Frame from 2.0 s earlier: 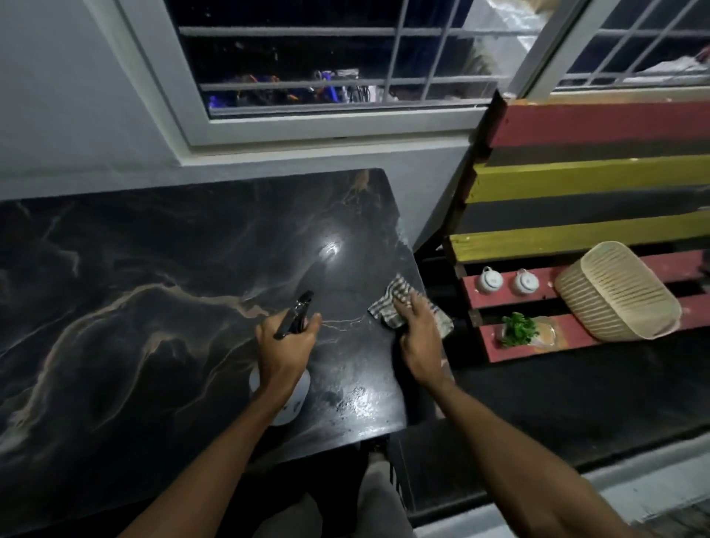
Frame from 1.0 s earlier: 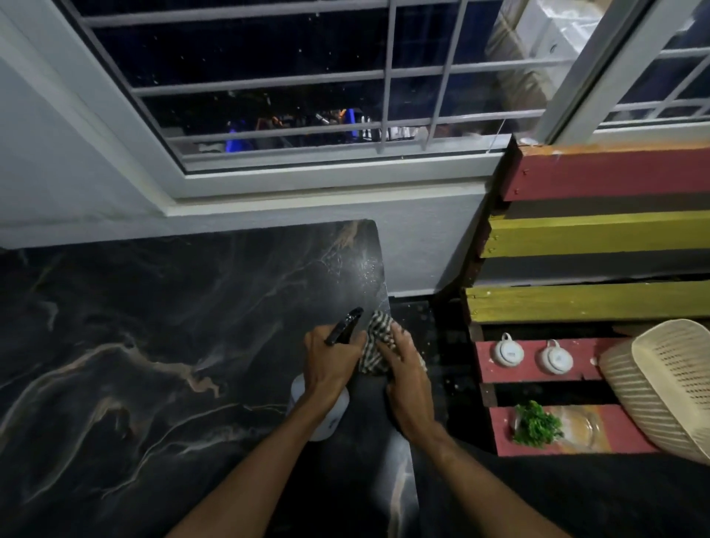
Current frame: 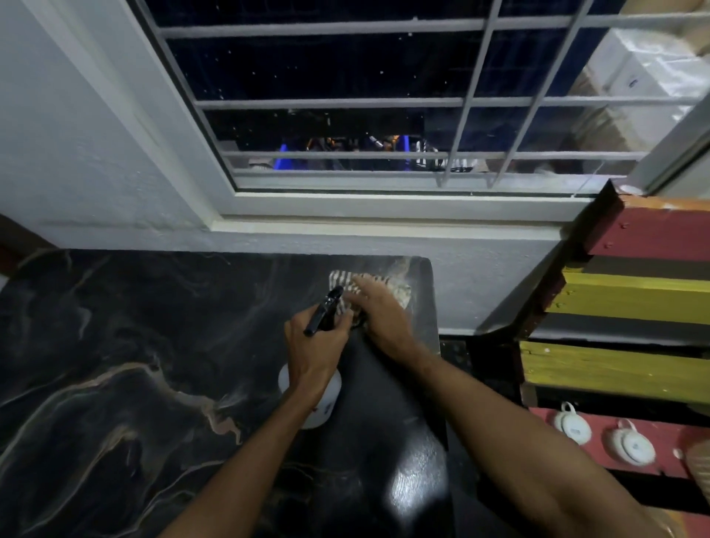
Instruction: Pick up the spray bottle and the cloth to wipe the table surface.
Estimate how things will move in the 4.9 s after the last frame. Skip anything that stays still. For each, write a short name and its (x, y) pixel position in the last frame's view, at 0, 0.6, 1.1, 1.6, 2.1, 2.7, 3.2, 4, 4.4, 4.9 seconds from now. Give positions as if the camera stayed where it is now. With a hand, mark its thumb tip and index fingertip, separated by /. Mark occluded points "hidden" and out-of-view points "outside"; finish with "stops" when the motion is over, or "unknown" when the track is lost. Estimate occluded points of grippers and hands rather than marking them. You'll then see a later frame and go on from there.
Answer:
white spray bottle with black trigger: (314, 368) (282, 428) (145, 535) (38, 469) (112, 362) (152, 321) (95, 332) outside outside outside
black-and-white checkered cloth: (368, 293) (417, 362) (294, 462) (238, 389) (236, 292) (363, 257) (261, 267) (45, 257) outside (226, 379)
left hand: (348, 309)/(341, 327) (321, 363)/(309, 387) (203, 456)/(182, 488) (96, 405)/(73, 432) (161, 309)/(143, 329) (193, 276)/(182, 288) (138, 277)/(122, 300) outside outside (21, 406)/outside
right hand: (358, 309)/(348, 291) (429, 404)/(405, 357) (280, 500)/(271, 445) (225, 420)/(228, 377) (226, 313)/(224, 287) (352, 276)/(356, 250) (251, 298)/(248, 264) (29, 275)/(33, 255) outside (213, 415)/(220, 369)

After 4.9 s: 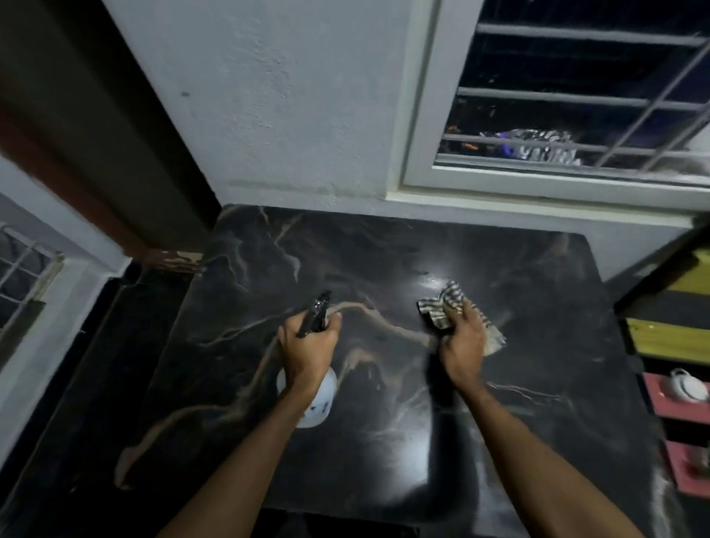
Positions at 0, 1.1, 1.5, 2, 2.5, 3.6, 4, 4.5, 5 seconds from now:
white spray bottle with black trigger: (309, 369) (174, 408) (109, 445) (114, 498) (99, 419) outside outside outside outside
black-and-white checkered cloth: (458, 315) (274, 301) (200, 337) (199, 366) (209, 273) (275, 469) (414, 351) (245, 391) (187, 450)
left hand: (338, 315)/(330, 336) (202, 347)/(194, 371) (137, 373)/(131, 393) (137, 417)/(134, 440) (126, 349)/(113, 378) (220, 473)/(219, 498) (296, 454)/(289, 494) (228, 461)/(227, 486) (153, 504)/(157, 514)
right hand: (451, 343)/(446, 308) (269, 318)/(260, 300) (188, 365)/(178, 341) (211, 387)/(180, 367) (211, 293)/(192, 276) (288, 493)/(251, 469) (393, 371)/(394, 345) (258, 404)/(226, 394) (183, 485)/(159, 464)

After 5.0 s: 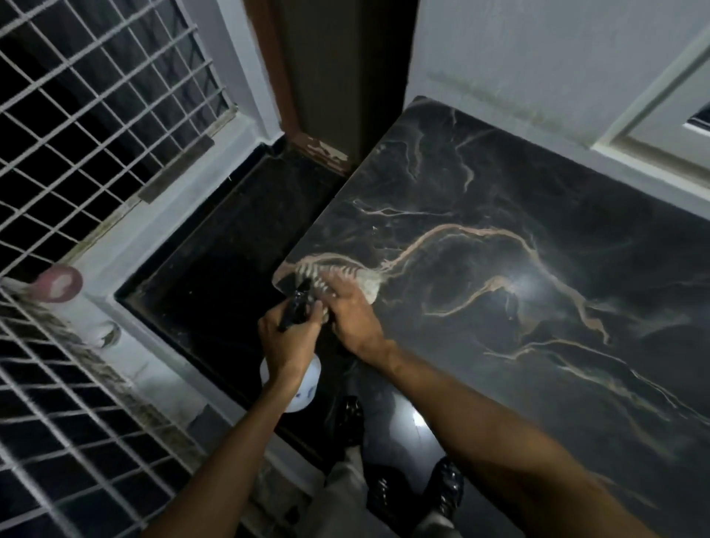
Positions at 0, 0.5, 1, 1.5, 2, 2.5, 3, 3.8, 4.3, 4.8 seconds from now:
white spray bottle with black trigger: (293, 356) (441, 440) (533, 477) (531, 404) (481, 311) (545, 322) (634, 409) (541, 450) (554, 456) outside
black-and-white checkered cloth: (337, 283) (564, 404) (680, 491) (687, 431) (562, 284) (709, 312) outside (617, 465) outside outside
left hand: (318, 302)/(318, 312) (475, 382)/(467, 406) (569, 424)/(567, 455) (583, 365)/(569, 389) (533, 278)/(516, 290) (589, 292)/(580, 308) (692, 378)/(672, 391) (608, 426)/(577, 438) (620, 436)/(597, 446) outside
right hand: (327, 307)/(315, 282) (546, 440)/(545, 385) (648, 519)/(671, 466) (650, 445)/(667, 405) (537, 296)/(537, 267) (693, 332)/(693, 298) outside (588, 485)/(607, 438) outside outside

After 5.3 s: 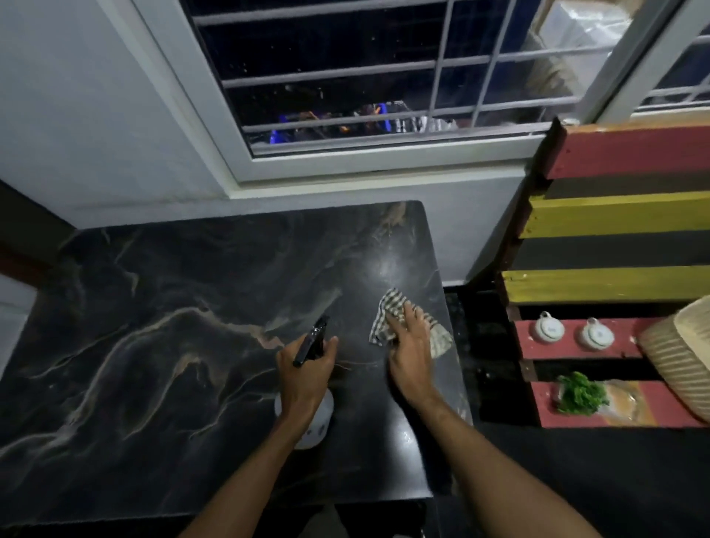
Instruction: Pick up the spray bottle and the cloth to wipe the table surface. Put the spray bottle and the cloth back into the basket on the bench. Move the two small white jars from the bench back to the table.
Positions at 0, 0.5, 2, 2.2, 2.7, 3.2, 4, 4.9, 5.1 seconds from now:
white spray bottle with black trigger: (306, 390) (217, 328) (372, 405) (429, 410) (633, 390) outside outside stops
black-and-white checkered cloth: (408, 323) (302, 289) (447, 408) (531, 388) outside outside outside outside outside
left hand: (332, 337)/(323, 362) (241, 280)/(232, 299) (398, 343)/(389, 372) (463, 353)/(455, 379) (692, 347)/(674, 371) outside outside (588, 325)/(587, 310) (563, 346)/(548, 314)
right hand: (402, 349)/(392, 312) (296, 307)/(284, 288) (469, 426)/(450, 403) (559, 422)/(531, 389) outside outside outside (667, 362)/(667, 349) (609, 351)/(628, 334)

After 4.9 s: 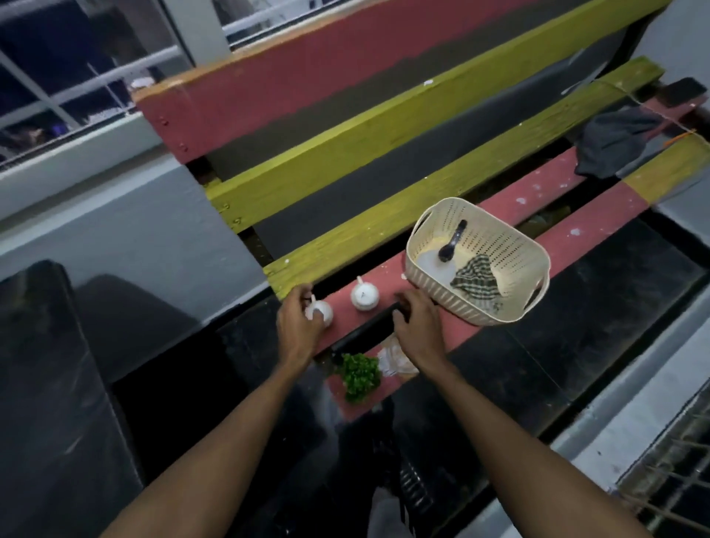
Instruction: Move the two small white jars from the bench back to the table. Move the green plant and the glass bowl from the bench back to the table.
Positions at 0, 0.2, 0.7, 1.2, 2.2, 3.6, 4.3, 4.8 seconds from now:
small white jar with handle: (318, 313) (318, 313) (317, 317) (103, 391) outside outside stops
small white jar with handle: (364, 295) (364, 295) (362, 294) (224, 334) outside outside stops
left hand: (316, 310)/(312, 292) (321, 335)/(297, 306) (329, 325)/(308, 305) (131, 406)/(95, 373) outside outside (359, 421)/(343, 365) (370, 390)/(352, 360)
right hand: (398, 311)/(397, 294) (366, 315)/(379, 285) (354, 307)/(363, 282) (200, 356)/(222, 314) outside (172, 511)/(187, 480) (417, 368)/(430, 365) (419, 367)/(423, 363)

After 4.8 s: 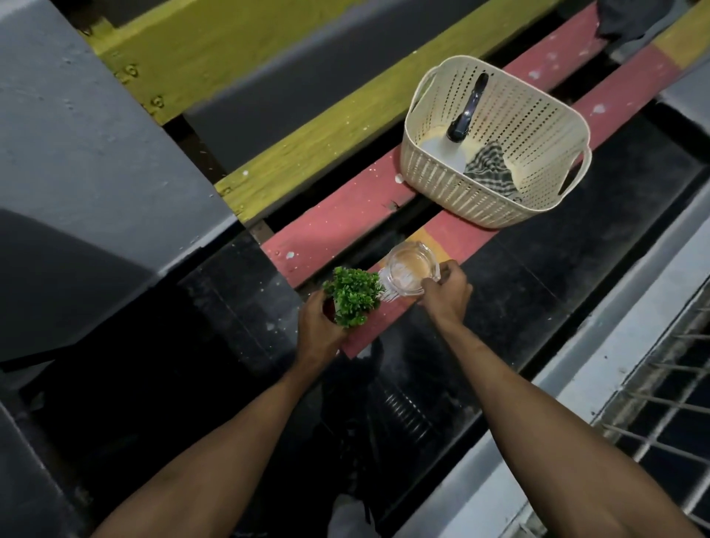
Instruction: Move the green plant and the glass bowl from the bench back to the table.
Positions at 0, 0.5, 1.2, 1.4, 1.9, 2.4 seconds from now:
small green potted plant: (352, 296) (130, 342) hidden hidden outside outside
clear glass bowl: (412, 268) (322, 324) outside outside outside outside
left hand: (374, 315)/(346, 284) (188, 373)/(158, 326) unknown
right hand: (428, 284)/(432, 278) (360, 343)/(359, 327) outside outside outside outside

